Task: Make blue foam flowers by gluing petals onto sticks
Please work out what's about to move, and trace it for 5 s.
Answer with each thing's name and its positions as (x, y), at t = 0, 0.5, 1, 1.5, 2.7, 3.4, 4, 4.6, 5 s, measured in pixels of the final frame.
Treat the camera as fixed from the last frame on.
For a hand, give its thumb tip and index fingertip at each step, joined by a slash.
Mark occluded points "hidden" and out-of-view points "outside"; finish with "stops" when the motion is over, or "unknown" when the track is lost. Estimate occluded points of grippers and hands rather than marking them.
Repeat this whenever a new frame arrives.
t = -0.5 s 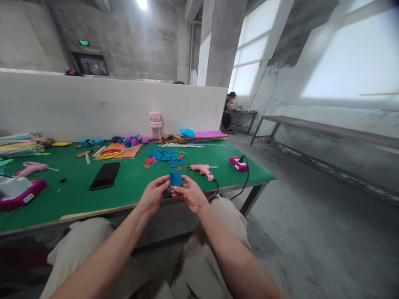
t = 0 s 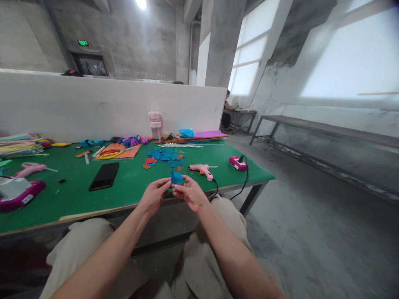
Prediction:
right hand: (176, 186)/(178, 178) (175, 187)/(177, 179) (175, 187)/(178, 180) (174, 188)/(176, 181) (173, 183)/(173, 184) (173, 184)/(175, 184) (171, 185)/(172, 185) stops

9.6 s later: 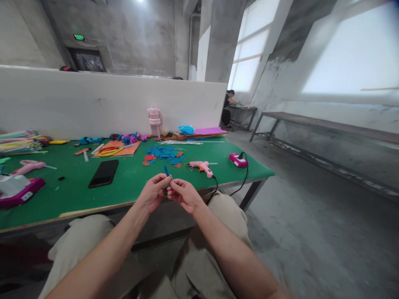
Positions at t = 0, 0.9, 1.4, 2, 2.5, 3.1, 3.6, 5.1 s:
blue foam petal on a thin stick: (167, 172) (169, 170) (175, 179) (175, 185) (176, 187) (177, 184) (176, 178) (175, 173)
left hand: (170, 179)/(167, 180) (174, 180)/(175, 180) (172, 186)/(171, 191) (173, 189)/(174, 193) (173, 191)/(174, 195) (174, 188)/(175, 191) (174, 183)/(176, 181) (177, 185)/(177, 188)
right hand: (171, 183)/(170, 185) (172, 185)/(169, 185) (191, 172)/(190, 172) (180, 183)/(178, 182) (181, 184)/(180, 184) (186, 176)/(185, 174) (174, 182)/(172, 177) (174, 184)/(175, 178)

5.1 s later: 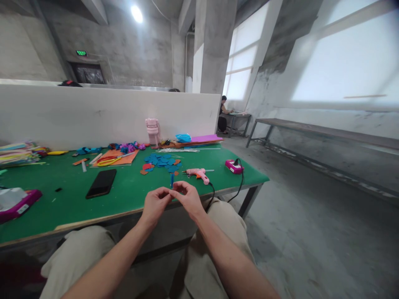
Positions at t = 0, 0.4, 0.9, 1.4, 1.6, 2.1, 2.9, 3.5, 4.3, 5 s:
blue foam petal on a thin stick: (172, 181) (172, 181) (166, 184) (167, 185) (167, 185) (166, 183) (161, 182) (157, 182) stops
pink hot glue gun: (199, 174) (199, 174) (199, 174) (199, 174) (199, 174) (199, 174) (199, 173) (186, 173) (178, 180) (178, 180)
left hand: (174, 193)/(174, 196) (176, 195)/(176, 197) (172, 189)/(172, 190) (171, 190)/(171, 190) (172, 190)/(171, 192) (170, 190)/(169, 189) (165, 188)/(163, 189) (162, 186)/(159, 187) stops
right hand: (171, 191)/(173, 186) (173, 189)/(172, 188) (172, 191)/(170, 193) (171, 191)/(171, 193) (171, 191)/(171, 194) (173, 191)/(171, 192) (200, 177)/(203, 176) (188, 182)/(187, 181) (182, 188)/(180, 175) (182, 189)/(179, 177)

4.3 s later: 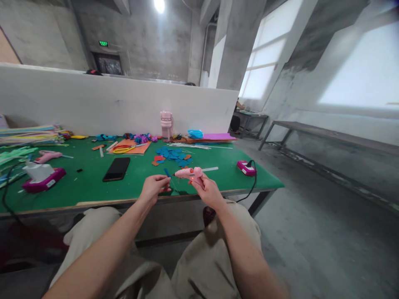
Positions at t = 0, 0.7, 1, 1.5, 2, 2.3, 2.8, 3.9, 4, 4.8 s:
right hand: (193, 183)/(193, 169) (194, 183)/(191, 171) (194, 183)/(191, 172) (194, 183)/(192, 172) (195, 183)/(193, 172) (195, 183)/(193, 172) (195, 183)/(193, 170) (196, 183)/(193, 170) (196, 183)/(193, 170) (199, 180)/(195, 179)

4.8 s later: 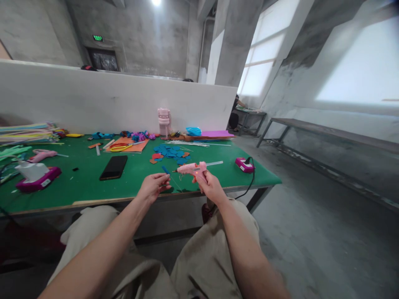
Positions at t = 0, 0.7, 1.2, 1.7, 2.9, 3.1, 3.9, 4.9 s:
pink hot glue gun: (195, 169) (210, 161) (203, 165) (210, 167) stops
right hand: (197, 177)/(193, 176) (210, 163)/(210, 169) (205, 165)/(205, 165) (178, 179)/(177, 174) (177, 181)/(173, 175) (178, 181)/(173, 174) (178, 187)/(169, 174) (188, 176)/(186, 177)

